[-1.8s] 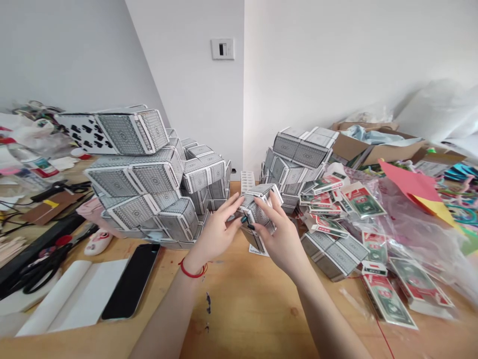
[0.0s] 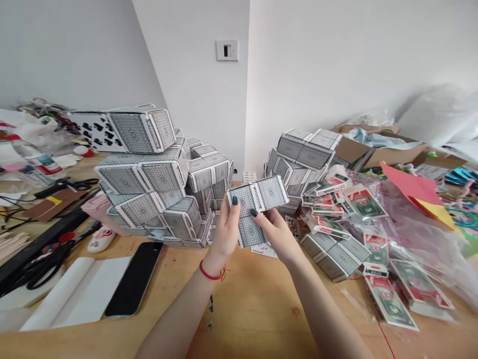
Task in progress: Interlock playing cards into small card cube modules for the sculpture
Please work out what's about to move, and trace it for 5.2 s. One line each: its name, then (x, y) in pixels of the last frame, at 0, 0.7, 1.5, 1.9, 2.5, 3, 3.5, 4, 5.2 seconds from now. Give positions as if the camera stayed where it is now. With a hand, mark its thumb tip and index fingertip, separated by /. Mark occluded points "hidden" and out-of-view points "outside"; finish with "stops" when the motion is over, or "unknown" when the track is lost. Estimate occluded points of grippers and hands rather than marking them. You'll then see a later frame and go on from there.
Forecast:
L-shaped playing card module: (254, 206) (261, 204) (258, 222) (251, 224) (250, 227) (235, 210) (235, 209) (241, 226) (251, 249)
left hand: (236, 201)/(236, 187) (244, 208)/(238, 186) (248, 208)/(242, 191) (241, 203)/(245, 206) (246, 206)/(246, 207) (213, 197)/(216, 200) (213, 198)/(217, 201) (234, 207)/(239, 200) (244, 272)/(254, 261)
right hand: (255, 211)/(252, 208) (262, 205)/(261, 194) (280, 202)/(278, 195) (266, 208)/(270, 203) (270, 206)/(266, 204) (249, 228)/(243, 210) (250, 221)/(241, 213) (263, 236)/(256, 220) (272, 270)/(259, 268)

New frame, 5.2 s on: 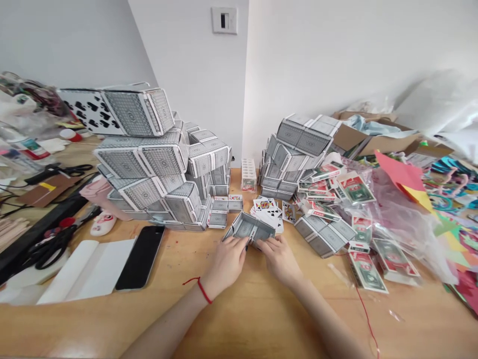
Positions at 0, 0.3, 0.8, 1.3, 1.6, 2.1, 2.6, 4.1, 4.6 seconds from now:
L-shaped playing card module: (249, 230) (248, 229) (248, 229) (251, 230) (252, 231) (252, 247) (253, 248) (253, 252) (250, 261)
left hand: (243, 250)/(252, 241) (242, 249)/(253, 241) (242, 250)/(250, 248) (243, 253)/(247, 249) (238, 254)/(240, 258) (231, 236)/(240, 222) (233, 234)/(243, 227) (231, 241)/(229, 229) (232, 250)/(241, 230)
right hand: (267, 248)/(256, 247) (259, 248)/(256, 248) (257, 251)/(252, 249) (262, 248)/(258, 248) (257, 250)/(255, 251) (263, 228)/(254, 220) (254, 231)/(249, 233) (272, 215)/(266, 215) (270, 249)/(261, 252)

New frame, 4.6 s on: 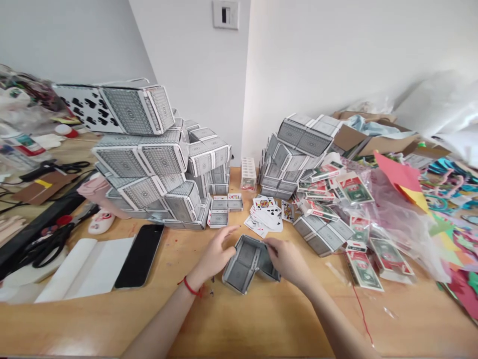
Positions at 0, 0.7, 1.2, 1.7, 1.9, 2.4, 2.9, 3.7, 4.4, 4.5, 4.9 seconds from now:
L-shaped playing card module: (249, 260) (249, 262) (248, 254) (250, 254) (256, 258) (259, 257) (253, 244) (255, 236) (252, 261) stops
left hand: (232, 250)/(240, 230) (246, 239)/(255, 238) (234, 253)/(235, 229) (238, 256)/(236, 236) (242, 253)/(244, 235) (244, 251)/(247, 227) (241, 239)/(244, 229) (231, 231)/(232, 216) (239, 233)/(249, 230) (239, 234)/(247, 231) (235, 236)/(245, 232)
right hand: (269, 248)/(261, 251) (264, 242)/(260, 244) (274, 233)/(270, 220) (263, 248)/(256, 227) (266, 239)/(258, 225) (267, 230)/(253, 216) (265, 228)/(254, 211) (273, 235)/(265, 226) (264, 236)/(254, 234) (264, 236)/(254, 234) (267, 236)/(259, 234)

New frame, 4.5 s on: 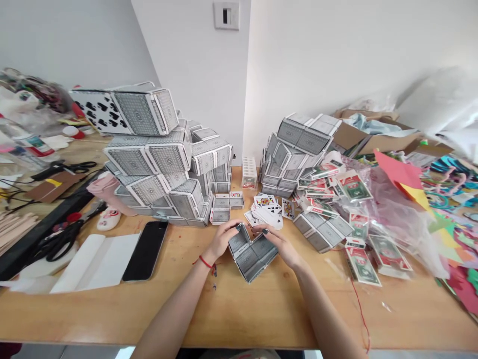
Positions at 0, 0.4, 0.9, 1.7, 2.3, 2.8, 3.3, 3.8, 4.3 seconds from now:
L-shaped playing card module: (252, 256) (253, 256) (255, 256) (252, 249) (252, 249) (255, 242) (253, 234) (245, 214) (245, 212)
L-shaped playing card module: (225, 204) (225, 204) (225, 203) (254, 213) (255, 219) (266, 213) (268, 211) (275, 200) (269, 203)
left hand: (240, 229)/(248, 227) (236, 232)/(246, 228) (230, 225)/(231, 218) (237, 203)/(238, 211) (244, 202)/(246, 213) (241, 249)/(243, 221) (248, 234)/(253, 209) (236, 193)/(245, 187) (239, 189)/(247, 186)
right hand: (264, 232)/(254, 230) (267, 231)/(259, 230) (268, 228)/(262, 230) (250, 235)/(250, 206) (248, 236)/(249, 206) (270, 223)/(269, 197) (270, 215)/(265, 197) (279, 188)/(274, 178) (271, 190)/(267, 182)

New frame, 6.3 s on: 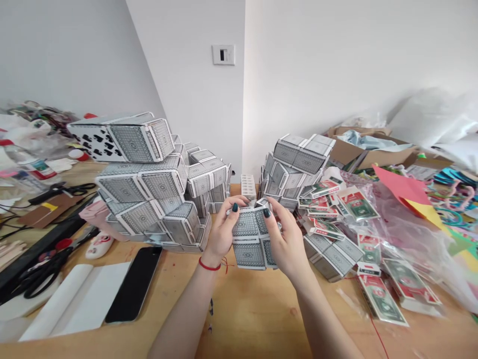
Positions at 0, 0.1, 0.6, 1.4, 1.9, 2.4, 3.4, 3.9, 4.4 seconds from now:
L-shaped playing card module: (247, 237) (247, 237) (246, 238) (241, 239) (236, 244) (235, 241) (237, 244) stops
L-shaped playing card module: (267, 236) (266, 236) (265, 236) (265, 239) (271, 248) (272, 245) (269, 249) (271, 249) (273, 250)
right hand: (268, 215)/(266, 199) (268, 215)/(265, 199) (267, 216)/(265, 199) (263, 219)/(263, 203) (263, 237)/(266, 217) (268, 231)/(278, 216) (260, 233)/(269, 216) (266, 235)/(269, 220) (266, 236)/(269, 220)

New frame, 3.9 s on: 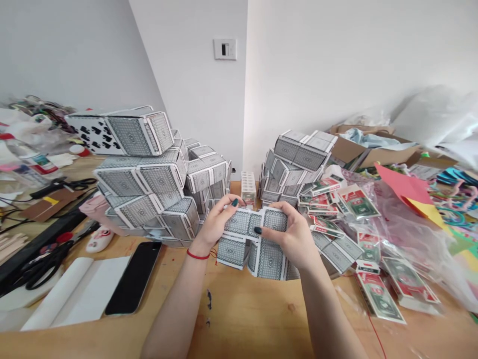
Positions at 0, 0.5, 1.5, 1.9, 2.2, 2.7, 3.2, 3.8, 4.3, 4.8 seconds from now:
L-shaped playing card module: (235, 239) (238, 240) (238, 240) (232, 221) (232, 215) (235, 209) (235, 213) (241, 220) (246, 222) (245, 221)
L-shaped playing card module: (269, 245) (271, 246) (269, 243) (243, 201) (238, 196) (247, 186) (259, 192) (271, 190) (280, 202) (286, 205)
left hand: (238, 205)/(243, 204) (241, 207)/(247, 207) (244, 206)/(245, 212) (217, 194)/(219, 198) (205, 194)/(209, 195) (205, 200)/(208, 195) (206, 202)/(211, 199) (235, 201)/(240, 197) (238, 206)/(228, 198) (237, 209)/(228, 199)
right hand: (264, 231)/(268, 216) (265, 232)/(268, 216) (260, 228)/(263, 212) (271, 212)/(276, 203) (250, 228)/(249, 240) (254, 214)/(254, 193) (257, 218)/(262, 209) (256, 220)/(268, 218) (263, 212)/(269, 198) (265, 214)/(271, 203)

